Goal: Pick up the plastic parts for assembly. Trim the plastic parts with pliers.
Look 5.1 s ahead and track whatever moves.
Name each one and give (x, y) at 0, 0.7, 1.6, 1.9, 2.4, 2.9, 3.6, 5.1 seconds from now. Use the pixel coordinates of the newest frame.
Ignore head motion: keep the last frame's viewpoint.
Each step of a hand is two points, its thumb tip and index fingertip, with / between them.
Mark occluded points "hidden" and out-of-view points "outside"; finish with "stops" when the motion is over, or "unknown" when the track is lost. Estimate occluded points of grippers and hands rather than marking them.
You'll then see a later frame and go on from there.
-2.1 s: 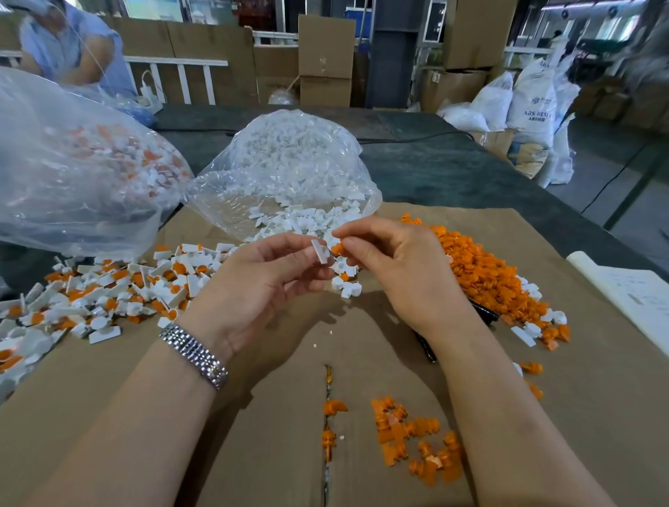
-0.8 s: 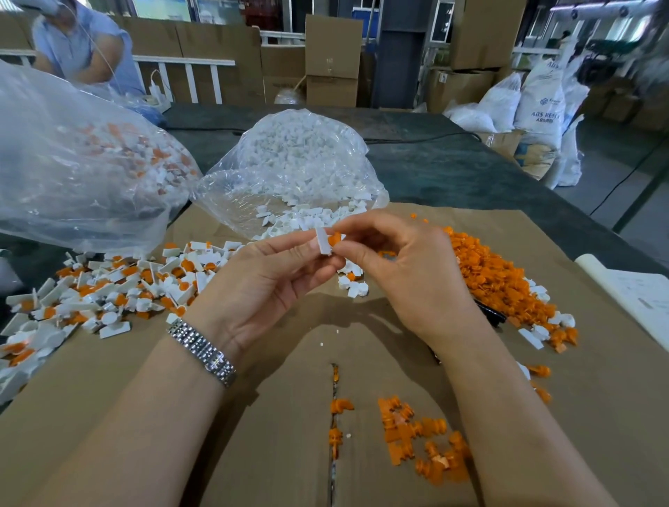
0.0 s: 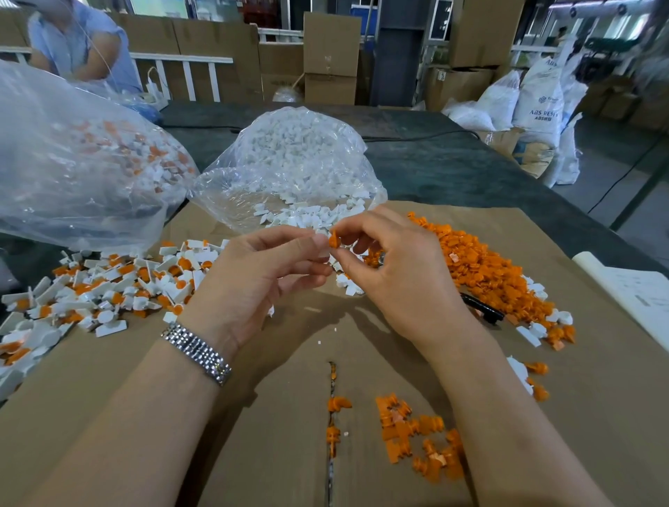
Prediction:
pliers with red and black handles: (470, 303) (410, 296) (349, 279) (341, 281) (335, 283) (407, 271) (422, 325) (422, 325)
small white plastic part: (325, 241) (308, 239) (292, 230) (291, 230) (294, 238) (293, 257) hidden hidden
small orange plastic part: (333, 240) (319, 242) (302, 231) (298, 231) (301, 235) hidden hidden hidden
left hand: (323, 241)/(325, 242) (316, 247)/(309, 237) (298, 236)/(295, 232) (292, 231)/(294, 232) (291, 234)/(293, 238) (288, 249)/(296, 264) (337, 274)/(346, 262) (322, 241)/(324, 232)
right hand: (336, 250)/(335, 238) (396, 302)/(426, 295) (331, 275)/(342, 306) (319, 272)/(327, 298) (317, 272)/(325, 307) (391, 277)/(428, 260) (387, 261)/(377, 260) (339, 225)/(334, 219)

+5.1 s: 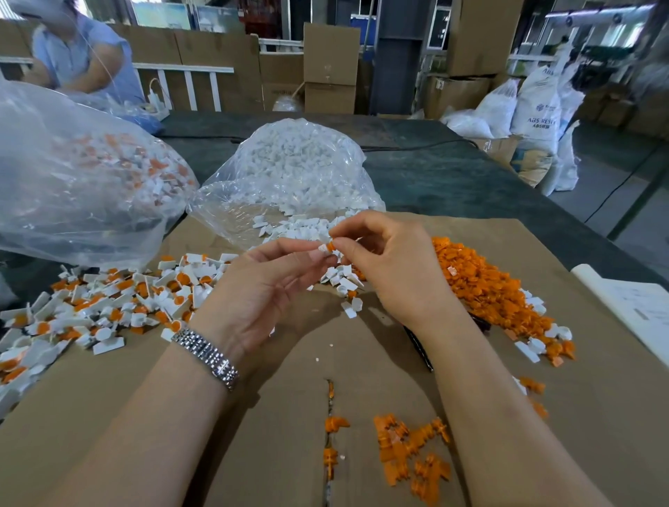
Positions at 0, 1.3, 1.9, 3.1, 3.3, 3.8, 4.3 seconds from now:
pliers with red and black handles: (420, 345) (420, 345) (420, 345) (405, 273) (346, 284) (337, 289) (331, 281)
small white plastic part: (323, 249) (308, 236) (313, 243) (292, 244) (283, 239) stops
small orange plastic part: (330, 247) (321, 238) (324, 241) (300, 245) (291, 238) stops
left hand: (320, 258)/(321, 249) (309, 254)/(316, 237) (307, 246)/(318, 238) (296, 242)/(292, 240) (287, 235)/(284, 234) (287, 237)/(284, 237) (283, 241)/(283, 241)
right hand: (337, 241)/(332, 236) (322, 255)/(326, 239) (327, 251)/(322, 233) (389, 271)/(403, 293) (333, 279)/(333, 301) (309, 273)/(325, 305) (294, 272)/(327, 308)

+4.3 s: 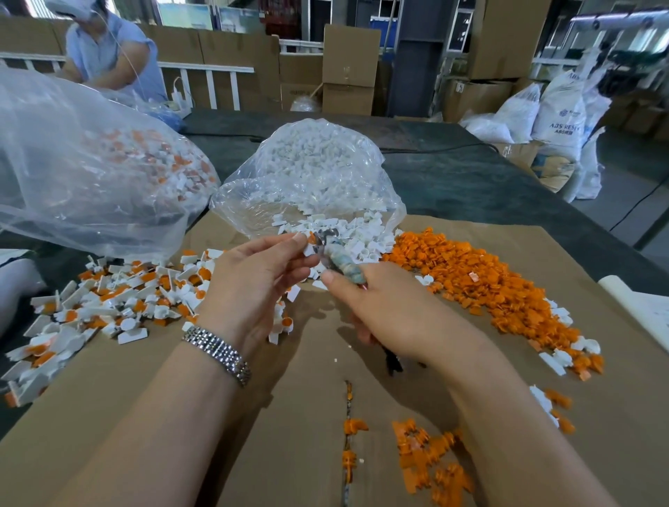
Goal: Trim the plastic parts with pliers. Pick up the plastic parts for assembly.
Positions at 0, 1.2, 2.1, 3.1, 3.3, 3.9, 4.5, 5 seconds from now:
pliers with red and black handles: (355, 282) (412, 322) stops
small white plastic part: hidden hidden (347, 301) (342, 259) (342, 247) (348, 254) (338, 249) (336, 251)
small orange plastic part: hidden hidden hidden (364, 259) (365, 242) (353, 248) (351, 244) (346, 254)
left hand: (306, 240)/(305, 239) (315, 279)/(336, 242) (348, 300)/(349, 296) (346, 267)/(349, 254) (340, 250)/(349, 245) (341, 261)/(355, 248) (336, 253)/(343, 240) (341, 259)/(336, 253)
right hand: (316, 271)/(349, 309) (428, 271)/(411, 256) (418, 254)/(415, 249) (369, 261)/(368, 251) (372, 244)/(374, 236) (359, 243)/(357, 238) (349, 260)/(346, 238) (348, 264)/(344, 246)

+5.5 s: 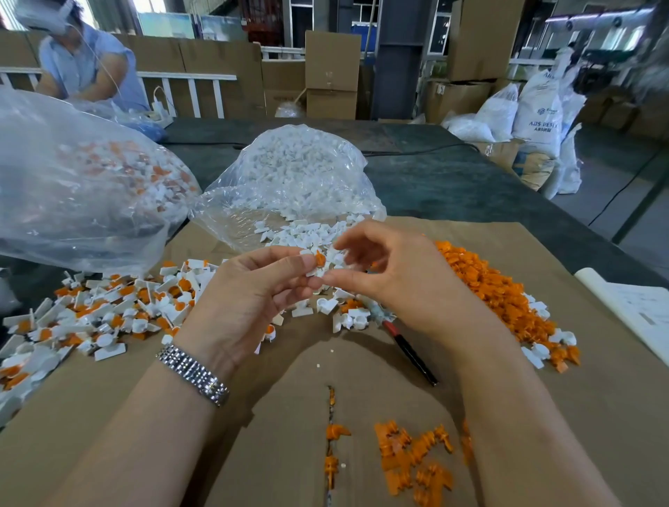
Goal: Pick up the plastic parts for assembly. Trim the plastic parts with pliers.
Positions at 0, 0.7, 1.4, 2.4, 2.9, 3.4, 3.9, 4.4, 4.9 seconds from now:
pliers with red and black handles: (391, 328) (391, 307) (347, 283) (329, 290) (381, 258) (417, 275) (455, 299) stops
small white plastic part: (308, 256) (298, 249) (282, 237) (280, 248) (262, 249) hidden hidden hidden hidden
small orange plastic part: (319, 259) (308, 250) (292, 239) (288, 247) (270, 251) hidden hidden hidden hidden
left hand: (314, 261)/(312, 256) (305, 252)/(300, 247) (288, 239)/(285, 238) (285, 249)/(283, 248) (259, 246)/(263, 249) (328, 294)/(328, 279) (340, 302)/(335, 298) (315, 269)/(320, 262) (325, 284)/(325, 257)
right hand: (320, 278)/(335, 253) (376, 321)/(405, 303) (327, 282)/(335, 318) (310, 281)/(331, 314) (361, 256)/(379, 275) (391, 284)/(423, 262) (374, 282)/(367, 281) (366, 242)/(367, 239) (343, 252)/(341, 253)

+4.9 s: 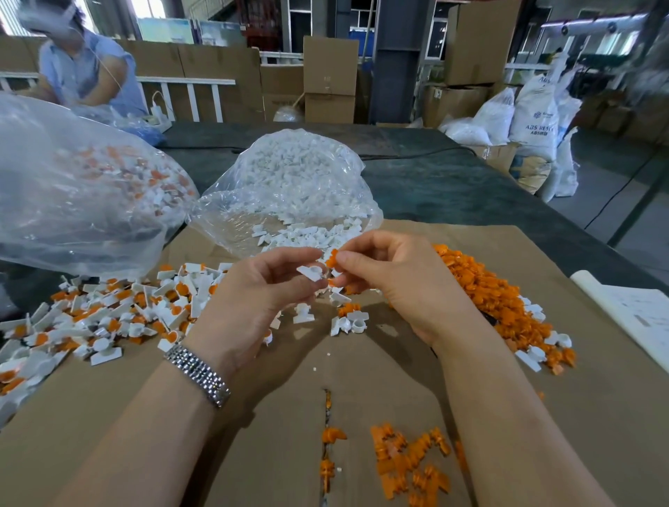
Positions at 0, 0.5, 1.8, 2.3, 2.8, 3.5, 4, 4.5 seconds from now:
pliers with red and black handles: (449, 301) (449, 301) (449, 301) (449, 301) (449, 301) (404, 267) (334, 289) (332, 296)
small white plastic part: (310, 273) (314, 278) (306, 264) (306, 262) (304, 263) (291, 250) (279, 241) (280, 251)
small orange plastic part: (332, 258) (322, 272) (315, 263) (315, 261) (313, 263) (300, 249) (288, 240) (287, 251)
left hand: (321, 287)/(321, 260) (315, 287)/(314, 250) (308, 270)/(308, 273) (308, 266)/(311, 270) (309, 262)/(308, 277) (300, 250)/(298, 260) (286, 241)/(283, 255) (282, 251)/(279, 269)
right hand: (340, 255)/(338, 256) (323, 267)/(329, 277) (318, 277)/(313, 254) (316, 270)/(314, 248) (315, 271)/(314, 250) (392, 270)/(400, 290) (318, 283)/(319, 309) (305, 285)/(331, 319)

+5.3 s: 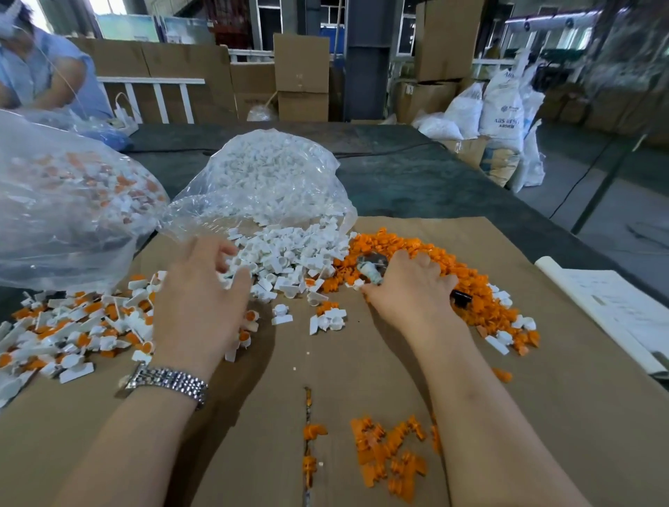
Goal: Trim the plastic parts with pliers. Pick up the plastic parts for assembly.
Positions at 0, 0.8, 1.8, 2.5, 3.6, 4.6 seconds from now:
pliers with red and black handles: (389, 276) (396, 334) stops
small white plastic part: hidden (319, 303) (306, 272) (299, 265) (290, 262) (286, 262)
small orange plastic part: hidden hidden (328, 272) (309, 256) (301, 255) (295, 262)
left hand: (244, 264)/(237, 251) (317, 305)/(315, 303) (306, 283)/(309, 264) (301, 276)/(308, 256) (289, 269)/(294, 247) (286, 265)/(290, 265)
right hand: (364, 283)/(399, 265) (327, 297)/(330, 300) (335, 265)/(340, 278) (317, 249)/(317, 254) (299, 275)/(306, 252) (293, 274)/(295, 256)

